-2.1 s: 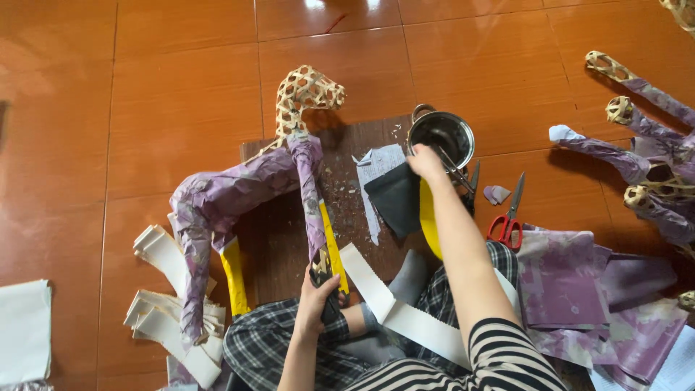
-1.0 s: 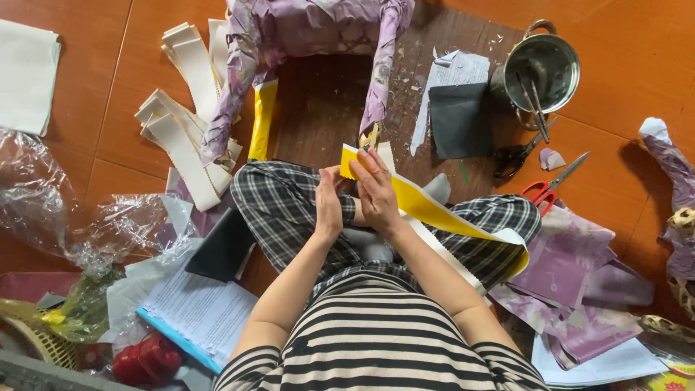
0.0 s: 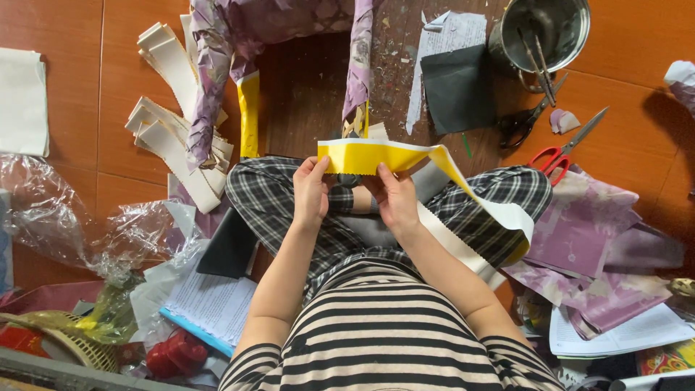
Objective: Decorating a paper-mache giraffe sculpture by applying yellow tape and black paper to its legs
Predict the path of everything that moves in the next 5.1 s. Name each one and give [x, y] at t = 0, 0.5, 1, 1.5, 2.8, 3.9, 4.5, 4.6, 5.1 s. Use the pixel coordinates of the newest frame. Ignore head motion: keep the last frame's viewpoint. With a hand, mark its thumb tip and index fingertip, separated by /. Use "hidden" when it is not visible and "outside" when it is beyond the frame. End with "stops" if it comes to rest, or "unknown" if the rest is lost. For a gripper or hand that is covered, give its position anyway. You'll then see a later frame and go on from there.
purple paper-mache giraffe: [295, 16] [298, 18] [299, 16] [296, 28] [296, 8] [285, 5] stops
yellow paper strip with white back: [418, 157] [409, 151] [433, 173] [414, 167] [417, 149] [386, 117] [393, 119] [401, 110] [399, 136]
left hand: [327, 154]/[329, 160] [349, 161]/[336, 144] [376, 166]/[359, 144] [366, 154]/[353, 142] [368, 186]/[334, 135] [364, 127]/[331, 104] [374, 146]/[354, 127] [373, 143]/[356, 122] [358, 129]/[310, 95]
right hand: [378, 160]/[386, 154] [370, 157]/[383, 149] [387, 167]/[378, 176] [368, 152]/[369, 144] [348, 134]/[371, 125] [377, 125]/[377, 124] [389, 137]/[382, 148] [376, 130]/[375, 120] [352, 123]/[357, 106]

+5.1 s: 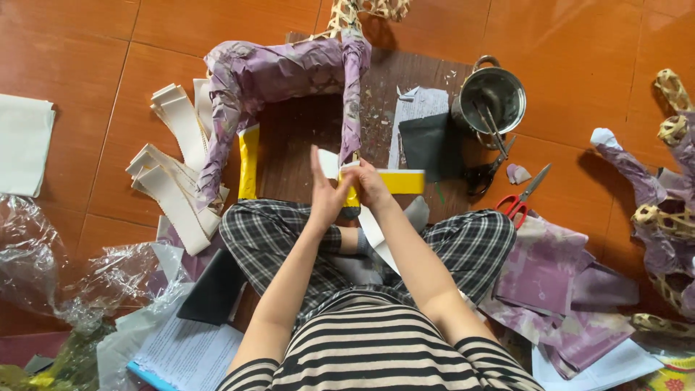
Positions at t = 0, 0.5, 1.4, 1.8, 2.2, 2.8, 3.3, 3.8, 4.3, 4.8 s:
purple paper-mache giraffe: [293, 72] [292, 72] [291, 79] [292, 76] [289, 77] [281, 77] stops
yellow paper strip with white back: [386, 181] [408, 111] [345, 182] [329, 162] [316, 143] [299, 98] [369, 142] [327, 158] [316, 105] [353, 125]
left hand: [352, 172]/[311, 143] [398, 152]/[409, 110] [357, 179]/[334, 152] [355, 172]/[322, 145] [299, 138]/[271, 128] [308, 110]/[276, 89] [346, 152]/[322, 139] [347, 165]/[323, 143] [324, 107]/[302, 71] [343, 132]/[330, 135]
right hand: [343, 171]/[346, 158] [354, 169]/[369, 154] [335, 151]/[339, 151] [336, 144]/[335, 145] [331, 144]/[330, 143] [322, 154]/[354, 128] [349, 146]/[345, 151] [327, 131]/[324, 137] [323, 127]/[345, 116] [340, 129]/[344, 137]

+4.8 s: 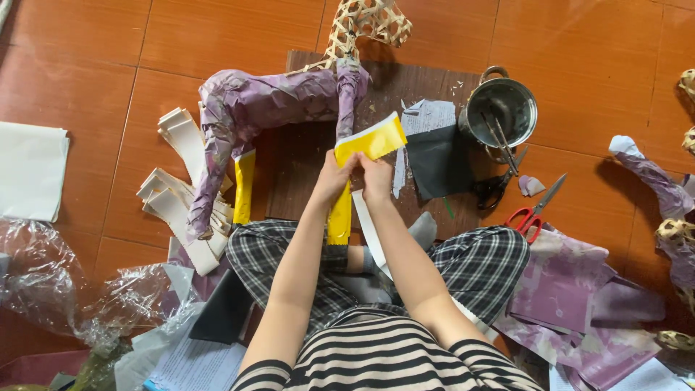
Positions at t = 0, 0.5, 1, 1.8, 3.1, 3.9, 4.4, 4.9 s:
yellow paper strip with white back: [367, 143] [346, 162] [342, 173] [334, 171] [339, 160] [337, 154] [343, 149] [341, 159]
glue brush stick: [501, 143] [501, 143] [501, 143] [481, 134] [356, 148] [508, 135] stops
left hand: [357, 151]/[344, 153] [359, 171]/[344, 158] [345, 144]/[323, 135] [325, 130]/[319, 115] [296, 117]/[323, 108] [309, 109]/[338, 107] [358, 152]/[332, 128] [356, 191]/[331, 166]
right hand: [354, 148]/[358, 155] [346, 151]/[345, 154] [336, 133]/[336, 128] [481, 160]/[473, 155] [366, 168]/[356, 150] [352, 132]/[358, 132] [345, 117]/[349, 125] [334, 97]/[338, 104]

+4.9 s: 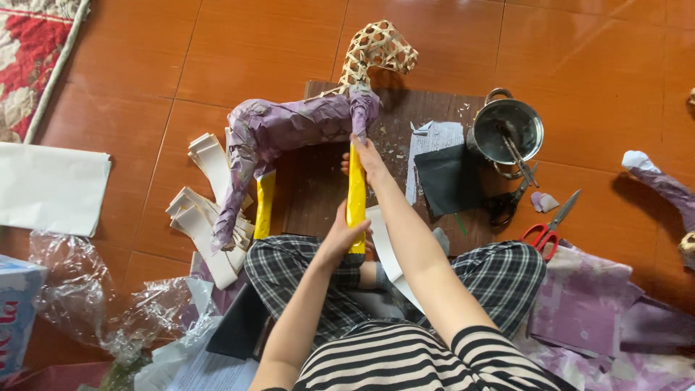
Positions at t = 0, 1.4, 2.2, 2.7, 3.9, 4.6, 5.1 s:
purple paper-mache giraffe: [306, 123] [360, 81] [371, 110] [370, 85] [368, 92] stops
yellow paper strip with white back: [356, 190] [450, 100] [464, 120] [465, 117] [462, 125] stops
black paper sheet: [448, 179] [451, 179] [386, 249] [386, 249] [371, 242] [367, 247] [367, 247]
left hand: [371, 221]/[346, 197] [319, 174]/[325, 177] [347, 232]/[346, 226] [381, 204]/[355, 181] [357, 239]/[353, 224] [272, 269]/[273, 270] outside
right hand: [350, 132]/[353, 138] [437, 203]/[441, 202] [389, 219]/[383, 224] [384, 207]/[386, 187] [384, 235]/[387, 232] [402, 241]/[407, 215] [408, 222]/[411, 233]

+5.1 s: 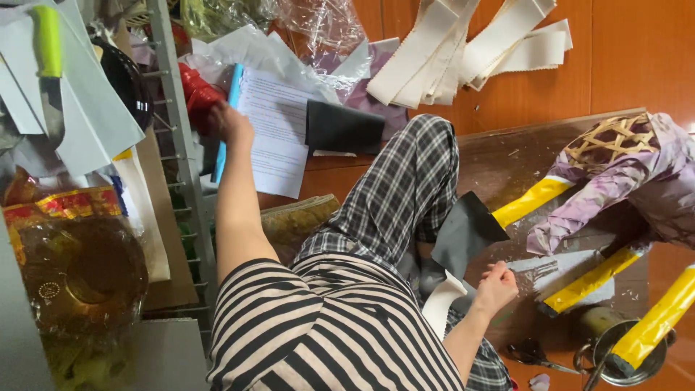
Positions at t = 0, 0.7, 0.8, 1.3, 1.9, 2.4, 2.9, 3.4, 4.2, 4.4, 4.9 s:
printed booklet with blue spine: [264, 133] [349, 63] [409, 129] [406, 190] [391, 194] [393, 191] [371, 131] [289, 99] stops
printed white paper page: hidden hidden hidden [411, 194] [413, 198] [402, 202] [430, 250] [470, 241] [411, 248] [403, 248] [408, 203]
left hand: [246, 117]/[220, 98] [324, 74]/[310, 28] [367, 112]/[363, 90] [398, 140]/[398, 108] [413, 122]/[420, 120] [415, 113]/[416, 117] [338, 83]/[355, 68] [351, 83]/[354, 62] [456, 233]/[453, 229] [447, 210]/[445, 208] [416, 181]/[438, 167]
right hand: [501, 259]/[490, 265] [472, 225]/[461, 225] [468, 216]/[455, 206] [440, 207]/[438, 219] [447, 186]/[465, 174] [400, 203]/[391, 178] [458, 300]/[451, 286] [511, 280]/[511, 271] [465, 231]/[457, 239] [459, 205]/[447, 203] [455, 197]/[451, 203]

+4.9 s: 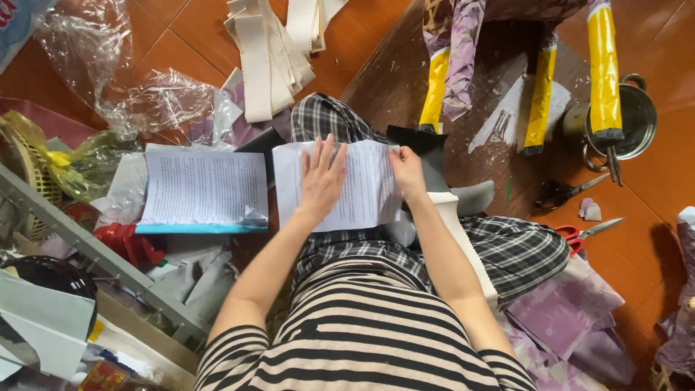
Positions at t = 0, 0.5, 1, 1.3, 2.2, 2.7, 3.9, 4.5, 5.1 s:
purple paper-mache giraffe: [516, 11] [516, 11] [516, 11] [516, 11] [516, 11] [516, 11] [516, 11] outside outside
black paper sheet: [421, 152] [421, 152] [421, 152] [421, 152] [404, 146] [403, 143] [400, 106] [435, 105] [436, 99]
printed white paper page: [356, 186] [378, 192] [403, 175] [417, 165] [427, 165] [424, 163] [428, 133] [440, 93] [429, 90]
torn half of printed page: hidden [300, 187] [303, 192] [286, 212] [280, 193] stops
left hand: [343, 165]/[346, 142] [343, 167]/[341, 143] [339, 171]/[334, 144] [306, 170]/[300, 141] [403, 164]/[403, 140] [412, 154]/[411, 143] [412, 112]/[420, 125] [416, 93]/[445, 115] [447, 91]/[440, 100]
right hand: [388, 149]/[390, 156] [397, 177]/[400, 182] [426, 189]/[422, 192] [441, 171]/[442, 175] [444, 167]/[442, 163] [446, 164]/[444, 156] [454, 130]/[464, 110] [446, 121]/[452, 114] [450, 99]/[457, 100]

